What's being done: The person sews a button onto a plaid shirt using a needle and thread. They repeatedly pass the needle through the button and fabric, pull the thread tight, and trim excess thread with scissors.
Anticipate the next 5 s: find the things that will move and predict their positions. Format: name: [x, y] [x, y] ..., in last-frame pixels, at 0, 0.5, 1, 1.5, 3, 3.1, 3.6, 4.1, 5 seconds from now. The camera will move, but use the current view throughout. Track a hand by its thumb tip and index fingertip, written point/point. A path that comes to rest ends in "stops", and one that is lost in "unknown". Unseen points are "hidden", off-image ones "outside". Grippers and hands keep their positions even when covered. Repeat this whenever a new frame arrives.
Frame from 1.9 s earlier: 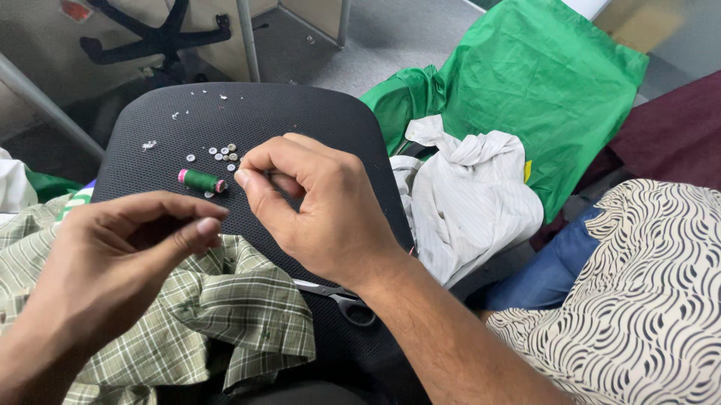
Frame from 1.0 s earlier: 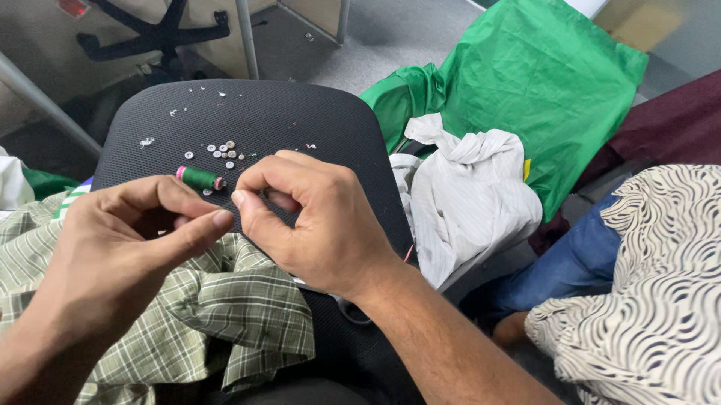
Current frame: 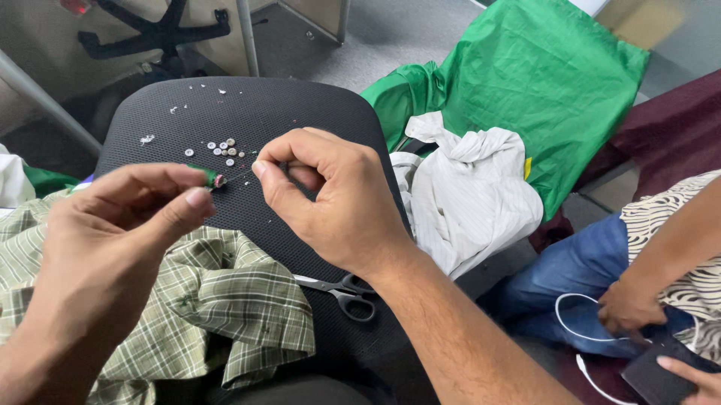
needle with green thread: [243, 175] [233, 193] [226, 221] [216, 207] hidden hidden [158, 127] [189, 122] [253, 166]
left hand: [197, 201]/[203, 186] [179, 172]/[202, 172] [225, 238]/[218, 238] [198, 215]/[204, 225] [26, 138]/[30, 153] [46, 128]/[44, 145] [152, 97]/[134, 92] [189, 101]/[180, 95] [147, 237]/[144, 213]
right hand: [261, 171]/[261, 169] [239, 198]/[243, 197] [233, 223]/[235, 220] [230, 212]/[233, 216] [351, 215]/[349, 215] [358, 220]/[356, 216] [361, 181]/[362, 177] [355, 185]/[356, 182] [286, 262]/[276, 239]

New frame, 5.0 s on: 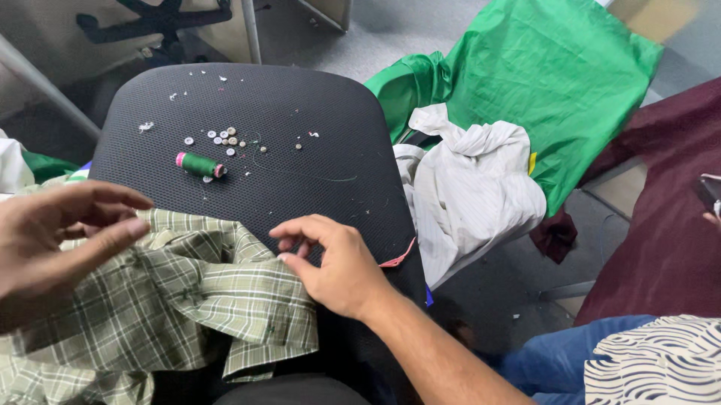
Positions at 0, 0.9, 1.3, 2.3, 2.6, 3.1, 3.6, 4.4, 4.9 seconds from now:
green plaid shirt: [158, 309] [165, 313] [133, 295] [120, 279] [134, 295] [127, 287] [135, 241] [156, 304] [159, 296]
left hand: [147, 230]/[145, 206] [175, 250]/[188, 234] [99, 157]/[133, 166] [139, 175]/[142, 182] [155, 183]/[177, 188] [139, 184]/[145, 189] [73, 195]/[84, 199] [226, 236]/[225, 245] [224, 227]/[231, 229]
right hand: [289, 259]/[279, 235] [257, 262]/[258, 233] [248, 260]/[237, 248] [215, 214]/[205, 210] [223, 209]/[208, 215] [255, 230]/[237, 231] [313, 176]/[297, 176] [260, 231]/[263, 231] [263, 201]/[267, 195]

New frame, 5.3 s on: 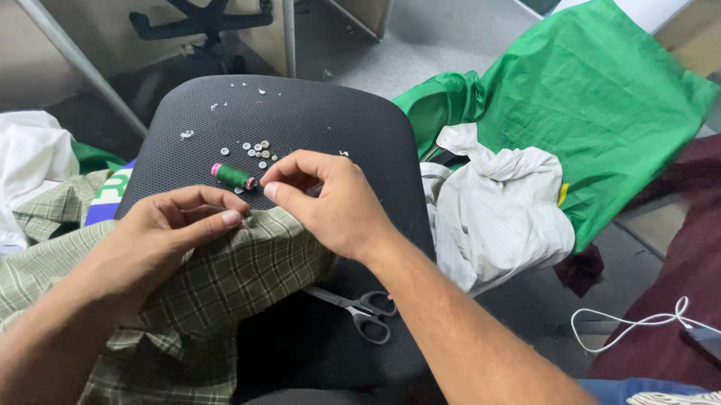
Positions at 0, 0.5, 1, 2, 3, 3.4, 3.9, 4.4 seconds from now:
green plaid shirt: [180, 301] [194, 307] [190, 312] [173, 317] [163, 309] [176, 317] [178, 328] [178, 331]
small dark button: hidden hidden hidden [258, 168] [214, 198] [205, 222] [218, 252] [222, 241]
left hand: [229, 219]/[243, 214] [229, 216]/[238, 206] [218, 227]/[220, 210] [196, 223]/[205, 210] [179, 215]/[191, 199] [187, 227]/[190, 202] [203, 251]/[209, 215] [212, 246]/[214, 238]
right hand: [270, 195]/[269, 192] [263, 224]/[263, 217] [282, 190]/[275, 206] [261, 171]/[264, 169] [227, 203]/[220, 197] [213, 219]/[214, 220] [226, 250]/[208, 217] [230, 240]/[233, 235]

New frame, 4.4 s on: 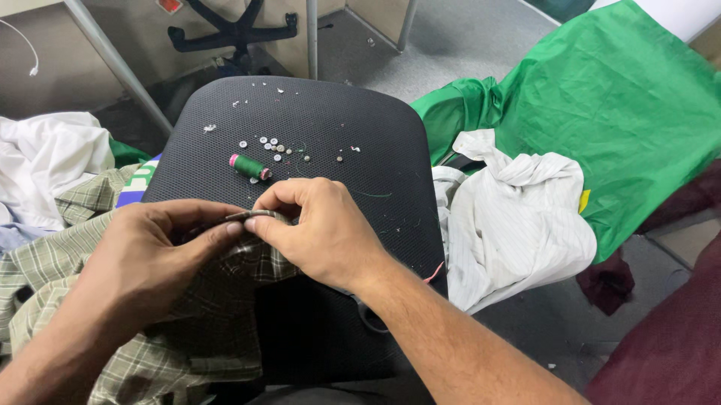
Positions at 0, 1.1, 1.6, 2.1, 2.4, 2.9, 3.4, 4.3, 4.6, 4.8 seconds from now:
needle with green thread: [300, 164] [312, 157] [254, 208] [256, 211] [256, 210] [253, 206] [252, 204] [249, 216] [297, 218] [348, 238]
small dark button: [244, 224] hidden hidden hidden hidden [249, 215] [251, 214] [244, 211] [242, 210] [236, 206]
left hand: [235, 228]/[239, 222] [237, 228]/[236, 222] [230, 232]/[231, 223] [230, 226]/[234, 222] [228, 223]/[232, 219] [232, 218]/[237, 211] [234, 219]/[236, 213] [241, 216]/[238, 216] [234, 209]/[236, 210] [226, 207]/[226, 208]
right hand: [250, 222]/[254, 219] [329, 148]/[324, 151] [269, 192]/[259, 200] [273, 199]/[258, 206] [273, 199]/[260, 206] [273, 198]/[259, 201] [278, 201]/[258, 205] [249, 220]/[253, 220] [313, 212]/[307, 219] [355, 235]/[350, 238]

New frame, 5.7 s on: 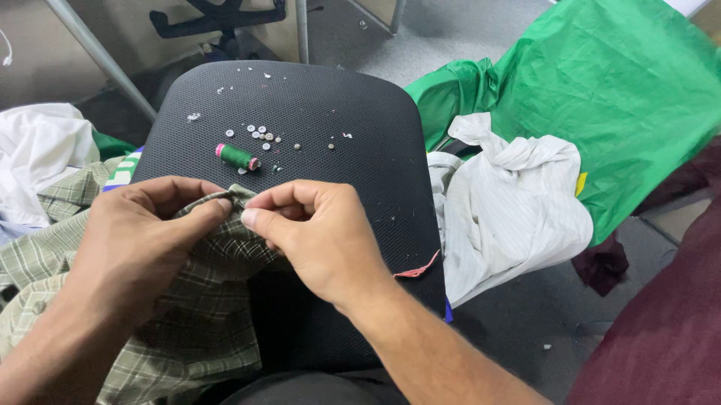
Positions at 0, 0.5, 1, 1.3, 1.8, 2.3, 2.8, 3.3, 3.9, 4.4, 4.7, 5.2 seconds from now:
green plaid shirt: [191, 298] [191, 303] [201, 315] [201, 316] [190, 314] [188, 315] [189, 317] [188, 315] [190, 314] [187, 314] [192, 312] [192, 308]
needle with green thread: [240, 210] [240, 209] [243, 201] [245, 213] [252, 207] [249, 192] [257, 197] [260, 185] [256, 189] [418, 103] [462, 108] [302, 165]
left hand: [223, 205]/[223, 202] [227, 204]/[227, 200] [235, 209]/[226, 192] [234, 218]/[229, 196] [236, 238]/[240, 214] [229, 225]/[231, 198] [236, 231]/[237, 207] [234, 230]/[237, 205] [233, 228]/[234, 200] [229, 232]/[234, 206] [244, 235]/[249, 214] [237, 231]/[244, 213]
right hand: [251, 216]/[249, 210] [246, 210]/[247, 213] [251, 203]/[256, 200] [263, 211]/[268, 203] [284, 226]/[250, 191] [267, 185]/[260, 192] [266, 183]/[262, 189] [294, 154]/[294, 166] [268, 170]/[264, 185] [427, 93]/[429, 96] [462, 113]/[463, 114] [326, 160]/[318, 157]

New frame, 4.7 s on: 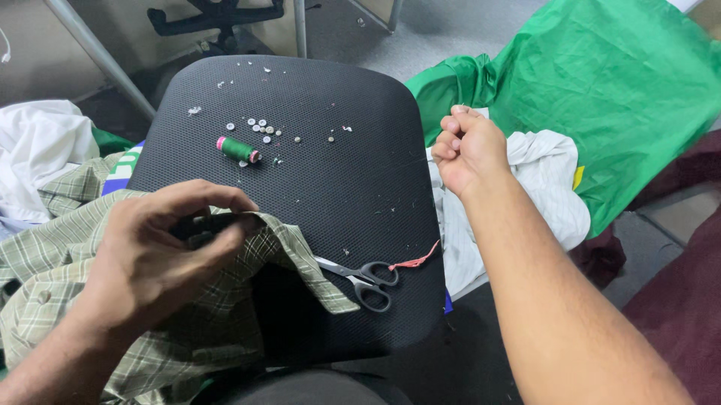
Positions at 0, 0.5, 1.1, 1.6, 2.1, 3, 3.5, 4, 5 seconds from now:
needle with green thread: [457, 104] [298, 161] [259, 207] [260, 214] [256, 219] [246, 218] [249, 223] [242, 220] [470, 81]
left hand: [241, 232]/[245, 211] [234, 228]/[240, 210] [232, 227]/[237, 210] [235, 226]/[239, 219] [233, 224]/[239, 223] [235, 215]/[237, 217] [238, 216]/[243, 219] [236, 215]/[242, 218] [228, 212]/[229, 214]
right hand: [458, 109]/[458, 110] [321, 156]/[314, 153] [273, 196]/[264, 201] [273, 213]/[266, 212] [269, 226]/[260, 221] [265, 239]/[272, 195] [272, 210]/[275, 193] [254, 232]/[249, 222] [489, 78]/[480, 82]

